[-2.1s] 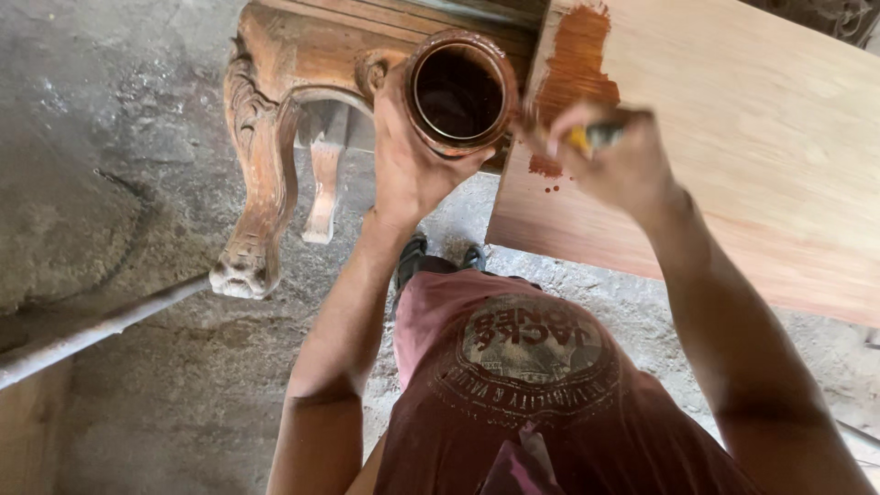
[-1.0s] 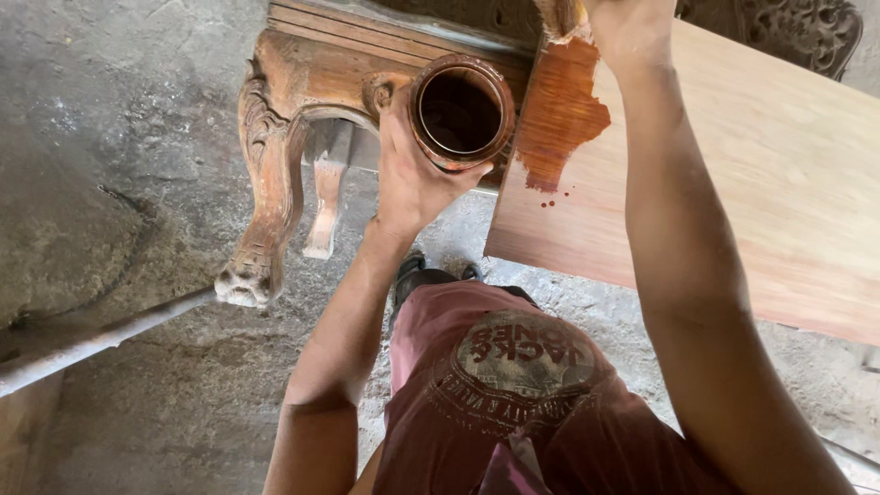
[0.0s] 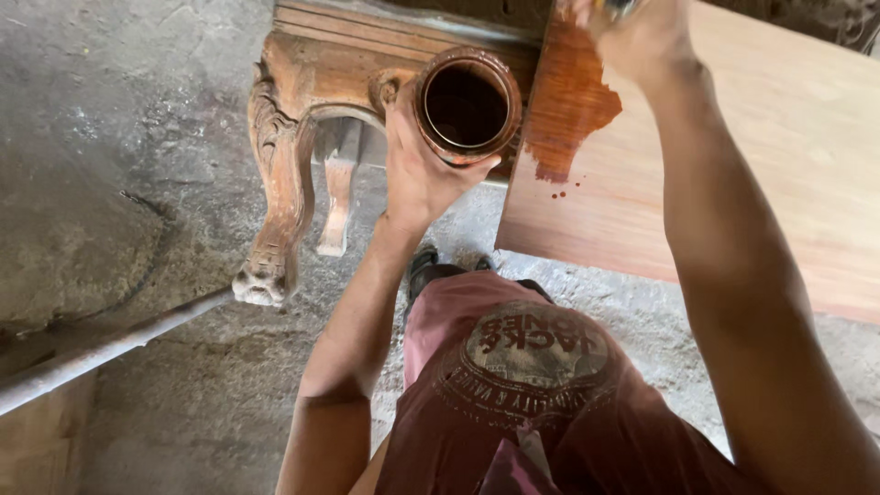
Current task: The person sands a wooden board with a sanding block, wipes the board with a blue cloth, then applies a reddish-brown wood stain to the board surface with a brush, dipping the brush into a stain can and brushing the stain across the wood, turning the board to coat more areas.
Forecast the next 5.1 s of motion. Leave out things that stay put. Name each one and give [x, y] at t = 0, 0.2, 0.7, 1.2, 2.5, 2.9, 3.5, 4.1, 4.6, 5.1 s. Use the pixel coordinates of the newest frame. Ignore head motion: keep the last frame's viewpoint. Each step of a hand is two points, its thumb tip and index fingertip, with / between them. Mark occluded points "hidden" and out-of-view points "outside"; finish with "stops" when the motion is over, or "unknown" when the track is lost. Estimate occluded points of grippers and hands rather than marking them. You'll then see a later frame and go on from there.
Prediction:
open can of wood stain: [466, 104] [466, 106] [477, 140] [513, 180] [426, 184] [400, 200] [399, 211] [437, 206] [452, 201] [464, 192]
yellow-handled paintbrush: hidden [569, 176] [661, 195] [542, 187] [575, 210] [583, 217] [572, 228] [583, 290] [629, 272] [706, 317]
left hand: [494, 158]/[415, 77] [495, 164]/[412, 83] [499, 173]/[424, 105] [527, 223]/[499, 138] [456, 222]/[379, 155] [434, 237]/[351, 174] [436, 250]/[347, 187] [464, 252]/[384, 175] [476, 250]/[403, 164] [491, 247]/[417, 156]

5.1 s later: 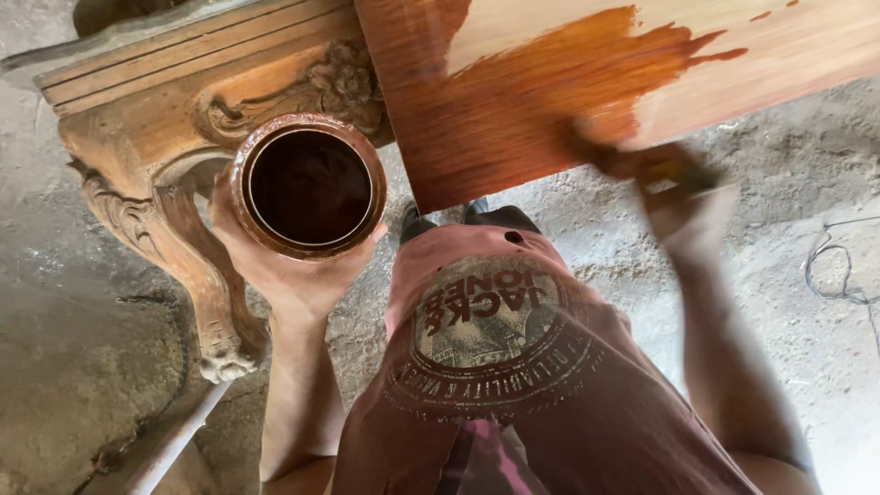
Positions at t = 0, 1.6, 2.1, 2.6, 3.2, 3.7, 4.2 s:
open can of wood stain: [311, 186] [330, 186] [485, 161] [661, 154] [716, 137] [710, 128] [735, 111]
yellow-handled paintbrush: [641, 165] [826, 112] [853, 88] [834, 95] outside outside outside
left hand: [378, 219]/[232, 181] [405, 227]/[262, 172] [532, 221]/[431, 135] [682, 198]/[635, 133] [732, 185]/[693, 117] [724, 178]/[688, 103] [734, 145]/[740, 78]
right hand: [688, 160]/[644, 183] [851, 94]/[778, 101] outside/[871, 60] outside/[860, 89] outside outside outside

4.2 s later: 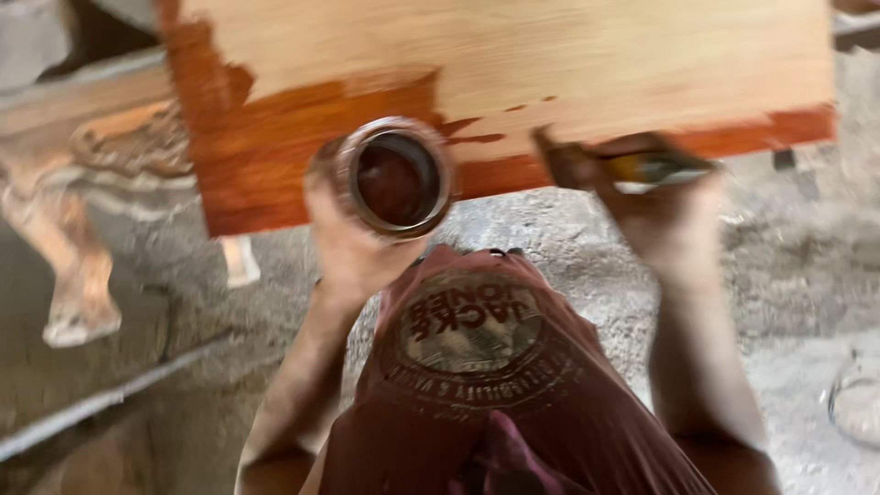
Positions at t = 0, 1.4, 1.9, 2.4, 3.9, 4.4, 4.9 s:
open can of wood stain: [393, 179] [85, 110] [105, 116] [109, 112] [111, 111] [102, 112] [114, 112]
yellow-handled paintbrush: [622, 165] [300, 100] [377, 44] outside outside outside outside
left hand: [437, 211]/[350, 150] [156, 137]/[28, 110] [166, 149]/[66, 128] [173, 141]/[56, 114] [170, 142]/[75, 116] [161, 142]/[66, 116] [177, 144]/[68, 115]
right hand: [575, 160]/[583, 149] [307, 105]/[305, 98] [363, 40]/[370, 41] outside outside outside outside

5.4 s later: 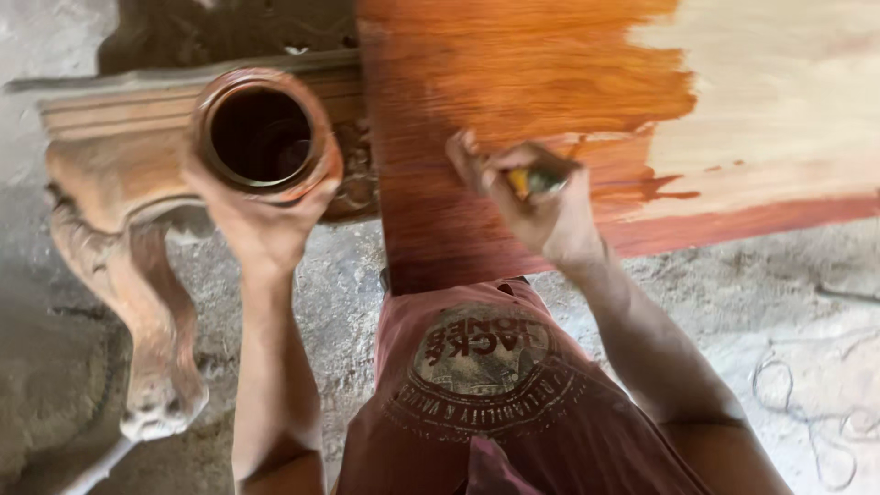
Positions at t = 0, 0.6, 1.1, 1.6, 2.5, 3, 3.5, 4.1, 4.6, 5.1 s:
open can of wood stain: [264, 138] [258, 146] [239, 147] [250, 168] [484, 251] [509, 265] [463, 299] [424, 323] [555, 243] [668, 207]
yellow-handled paintbrush: [512, 176] [648, 199] [690, 249] [727, 220] [649, 127] [778, 61] outside outside [858, 164] [803, 244]
left hand: [339, 182]/[197, 132] [325, 195]/[174, 133] [301, 184]/[157, 143] [313, 209]/[157, 156] [528, 282]/[427, 257] [560, 293]/[459, 277] [527, 313]/[409, 315] [488, 330]/[369, 336] [577, 277]/[521, 230] [663, 230]/[683, 168]
right hand: [526, 177]/[522, 175] [699, 194]/[665, 192] [670, 243]/[663, 238] [758, 220]/[734, 213] [654, 129]/[659, 121] [770, 62]/[766, 76] outside outside [836, 156]/[852, 149] [777, 250]/[799, 230]

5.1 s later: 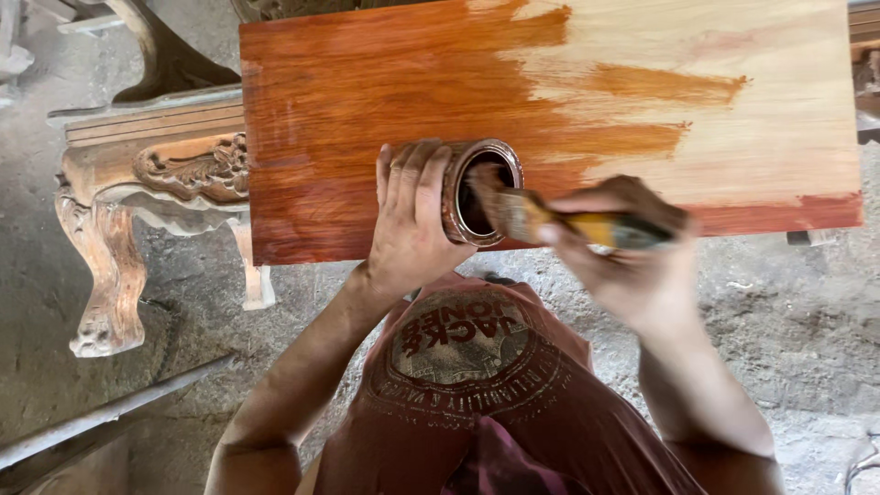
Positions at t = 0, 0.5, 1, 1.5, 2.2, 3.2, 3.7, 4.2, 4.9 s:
open can of wood stain: [465, 193] [486, 150] [469, 138] [397, 190] [392, 188] [432, 175] [447, 166] [448, 166] [411, 172]
yellow-handled paintbrush: [571, 223] [613, 153] [668, 35] [742, 18] outside outside [752, 28] [744, 74] [749, 63]
left hand: [491, 221]/[439, 148] [514, 192]/[457, 111] [492, 188]/[430, 108] [440, 230]/[351, 162] [437, 230]/[340, 160] [464, 221]/[391, 140] [478, 217]/[405, 131] [481, 216]/[412, 130] [450, 219]/[369, 140]
right hand: [547, 229]/[562, 208] [605, 152]/[613, 145] [652, 26]/[665, 31] [734, 14]/[733, 26] [587, 1]/[595, 4] outside unknown

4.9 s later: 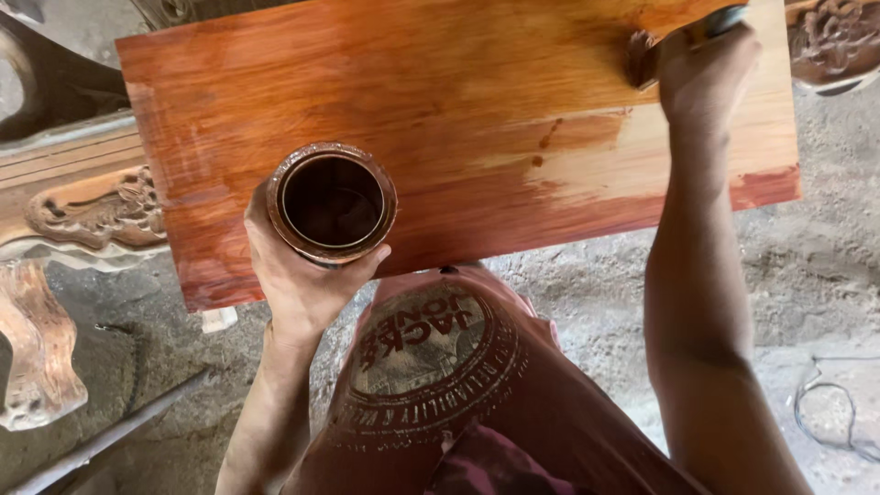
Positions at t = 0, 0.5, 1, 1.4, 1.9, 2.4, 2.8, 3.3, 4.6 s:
open can of wood stain: [331, 203] [322, 208] [328, 197] [318, 197] [311, 200] [283, 207] [267, 217] [203, 263] [421, 199]
yellow-handled paintbrush: [683, 39] [684, 92] [548, 158] [619, 178] [579, 224] [606, 198] [444, 145] [393, 138] [568, 197]
left hand: [384, 245]/[275, 178] [375, 251]/[268, 181] [376, 241]/[273, 170] [370, 243]/[264, 176] [369, 240]/[258, 184] [345, 251]/[229, 194] [331, 258]/[207, 206] [273, 293]/[149, 256] [453, 224]/[376, 161]
right hand: [631, 40]/[638, 66] [636, 84]/[628, 101] [555, 147]/[550, 156] [615, 167]/[611, 174] [593, 205]/[602, 228] [653, 200]/[612, 190] [466, 153]/[462, 144] [390, 142]/[390, 143] [540, 199]/[554, 187]

